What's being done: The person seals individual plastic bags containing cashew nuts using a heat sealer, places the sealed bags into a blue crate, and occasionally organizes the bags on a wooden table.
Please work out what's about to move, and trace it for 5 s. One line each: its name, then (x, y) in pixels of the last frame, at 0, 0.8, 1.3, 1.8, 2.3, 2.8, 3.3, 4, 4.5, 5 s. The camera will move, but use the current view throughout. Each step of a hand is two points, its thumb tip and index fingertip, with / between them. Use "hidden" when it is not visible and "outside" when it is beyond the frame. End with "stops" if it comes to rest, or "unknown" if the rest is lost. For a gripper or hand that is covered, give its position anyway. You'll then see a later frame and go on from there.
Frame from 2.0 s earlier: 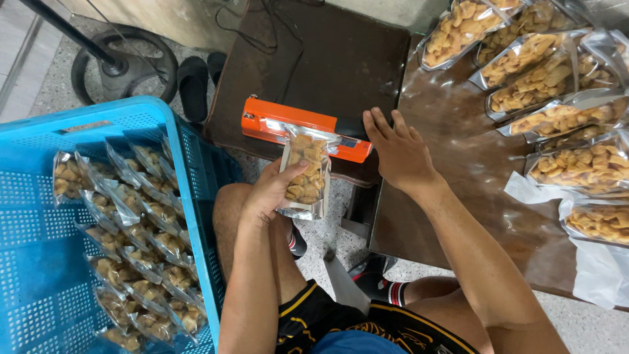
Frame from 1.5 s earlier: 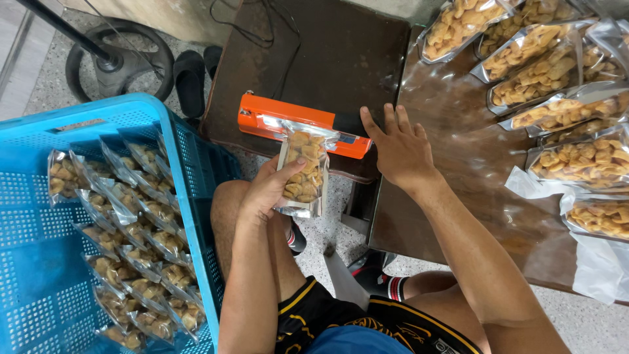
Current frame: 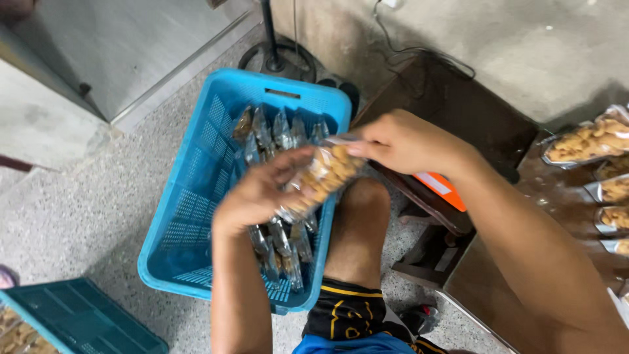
orange heat sealer: (442, 189) (442, 189) (442, 189) (442, 189) (442, 189) (442, 189) (442, 189) (442, 189) (442, 189) (431, 160)
clear bag of cashews: (322, 177) (231, 163) (234, 151) stops
clear bag of cashews: (585, 143) (585, 143) (585, 143) (585, 143) (585, 143) (585, 143) (597, 142) (519, 238) (443, 210) (425, 192)
left hand: (308, 192)/(310, 150) (158, 139)/(161, 141) (136, 139)/(157, 142) (125, 140)/(151, 142) (93, 143)/(122, 134) (398, 144)/(397, 142) (506, 210)/(511, 207) (494, 237)/(493, 204) (454, 204)/(454, 201) (436, 178)/(444, 184)
right hand: (352, 151)/(374, 154) (226, 156)/(232, 154) (260, 136)/(233, 119) (275, 155)/(240, 158) (250, 228)/(222, 234) (402, 184)/(394, 155) (628, 138)/outside (594, 230)/(580, 222) (526, 197)/(533, 158) (503, 204)/(493, 165)

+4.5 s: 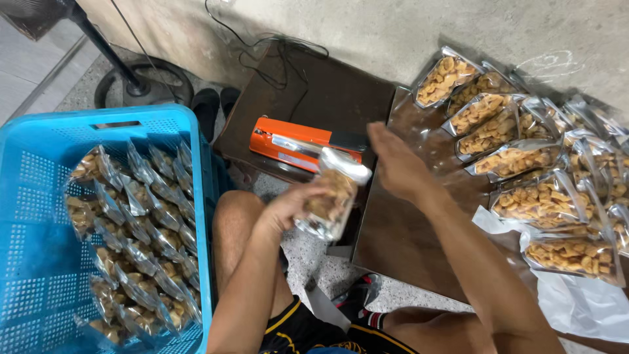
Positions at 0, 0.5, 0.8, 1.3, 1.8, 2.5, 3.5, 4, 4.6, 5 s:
clear bag of cashews: (332, 195) (306, 185) (305, 185) (307, 183) (309, 184) (261, 234) (43, 284) hidden hidden hidden
left hand: (326, 192)/(332, 186) (302, 172)/(315, 174) (300, 172)/(312, 176) (303, 172)/(314, 175) (303, 177)/(314, 178) (265, 253)/(271, 213) outside (38, 243)/(44, 239) (80, 181)/(70, 186) (68, 175)/(60, 183)
right hand: (383, 160)/(372, 123) (371, 173)/(349, 140) (369, 177)/(349, 146) (370, 178)/(349, 146) (372, 180)/(350, 146) (306, 186)/(286, 149) (71, 271)/(58, 276) (84, 251)/(59, 245) (154, 205)/(125, 205) (155, 210)/(134, 203)

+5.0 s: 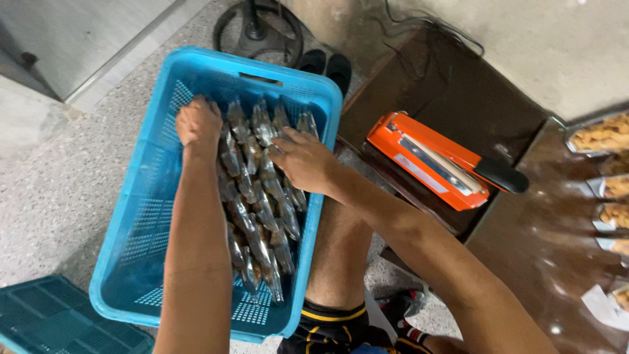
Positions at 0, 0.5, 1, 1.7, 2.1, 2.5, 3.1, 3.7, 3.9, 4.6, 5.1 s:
clear bag of cashews: outside outside outside outside (515, 252) (451, 211) (434, 201) (432, 199) (432, 198) (437, 218) (452, 273)
left hand: (214, 103)/(205, 107) (199, 143)/(191, 150) (448, 153)/(447, 152) (531, 232)/(533, 226) (511, 259)/(502, 241) (461, 198)/(460, 201) (447, 184)/(445, 192) (447, 183)/(446, 191) (447, 183)/(445, 191) (445, 212)/(440, 210) (461, 276)/(461, 261)
right hand: (286, 168)/(270, 154) (331, 159)/(319, 144) (500, 159)/(508, 130) outside (576, 239)/(564, 226) (531, 210)/(536, 171) (522, 218)/(517, 179) (518, 218)/(507, 178) (519, 219)/(506, 178) (524, 226)/(544, 179) (528, 252)/(505, 227)

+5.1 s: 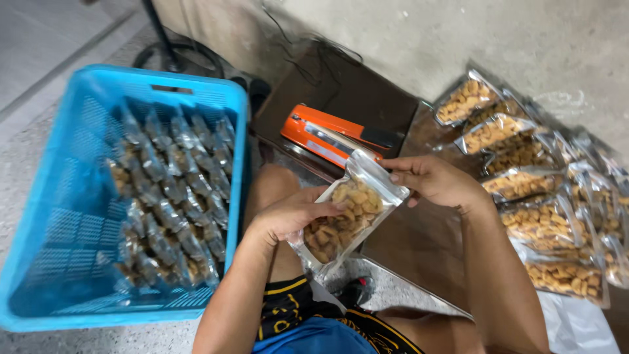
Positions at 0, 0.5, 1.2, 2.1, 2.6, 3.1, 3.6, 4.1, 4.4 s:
clear bag of cashews: (346, 214) (322, 214) (334, 161) (334, 159) (333, 168) (328, 208) (142, 217) (73, 227) hidden
left hand: (341, 207)/(348, 201) (316, 204)/(328, 194) (334, 146)/(338, 153) (333, 145)/(335, 156) (332, 156)/(335, 163) (320, 214)/(320, 187) (135, 202)/(148, 174) (46, 156)/(54, 170) (45, 155)/(64, 170)
right hand: (391, 179)/(377, 168) (372, 167)/(356, 154) (399, 168)/(391, 133) (394, 172)/(384, 141) (401, 169)/(391, 130) (369, 177)/(359, 154) (206, 168)/(182, 160) (85, 208)/(76, 219) (92, 221)/(102, 216)

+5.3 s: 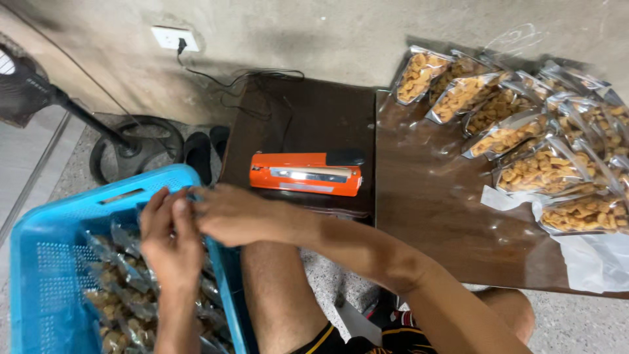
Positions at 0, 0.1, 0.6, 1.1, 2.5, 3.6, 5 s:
orange heat sealer: (305, 174) (305, 174) (305, 174) (305, 174) (298, 176) (297, 176) (290, 179)
clear bag of cashews: (462, 95) (462, 95) (462, 95) (446, 110) (308, 206) (306, 205) (338, 223)
left hand: (179, 203)/(181, 194) (227, 169)/(231, 161) (353, 170)/(351, 164) (386, 206)/(384, 206) (294, 203)/(302, 196) (295, 204)/(304, 205) (322, 223)/(333, 221)
right hand: (208, 231)/(197, 224) (244, 203)/(231, 193) (468, 74)/(464, 62) (474, 100)/(459, 92) (373, 175)/(349, 151) (375, 180)/(346, 156) (377, 187)/(372, 166)

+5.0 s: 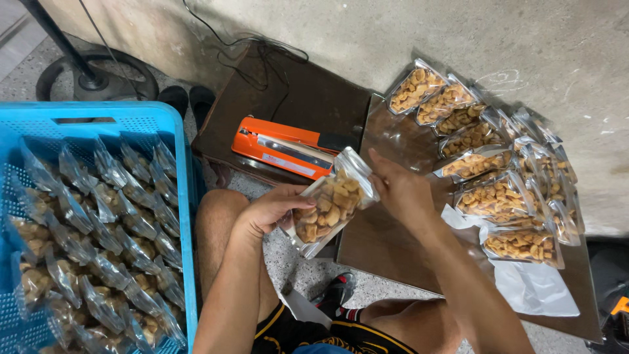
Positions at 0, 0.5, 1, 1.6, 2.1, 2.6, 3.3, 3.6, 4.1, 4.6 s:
clear bag of cashews: (331, 203) (325, 203) (330, 204) (280, 198) outside outside hidden hidden hidden hidden
left hand: (312, 200)/(321, 202) (310, 200)/(318, 202) (317, 212)/(321, 201) (247, 247)/(244, 195) outside outside outside (17, 230)/(19, 223) (354, 218)/(363, 209) (356, 208)/(359, 205)
right hand: (372, 179)/(373, 158) (361, 177)/(362, 164) (368, 184)/(368, 174) (334, 162)/(314, 158) (12, 276)/outside outside (37, 335)/(42, 326) (86, 263)/(38, 260) (382, 175)/(379, 154) (487, 163)/(485, 161)

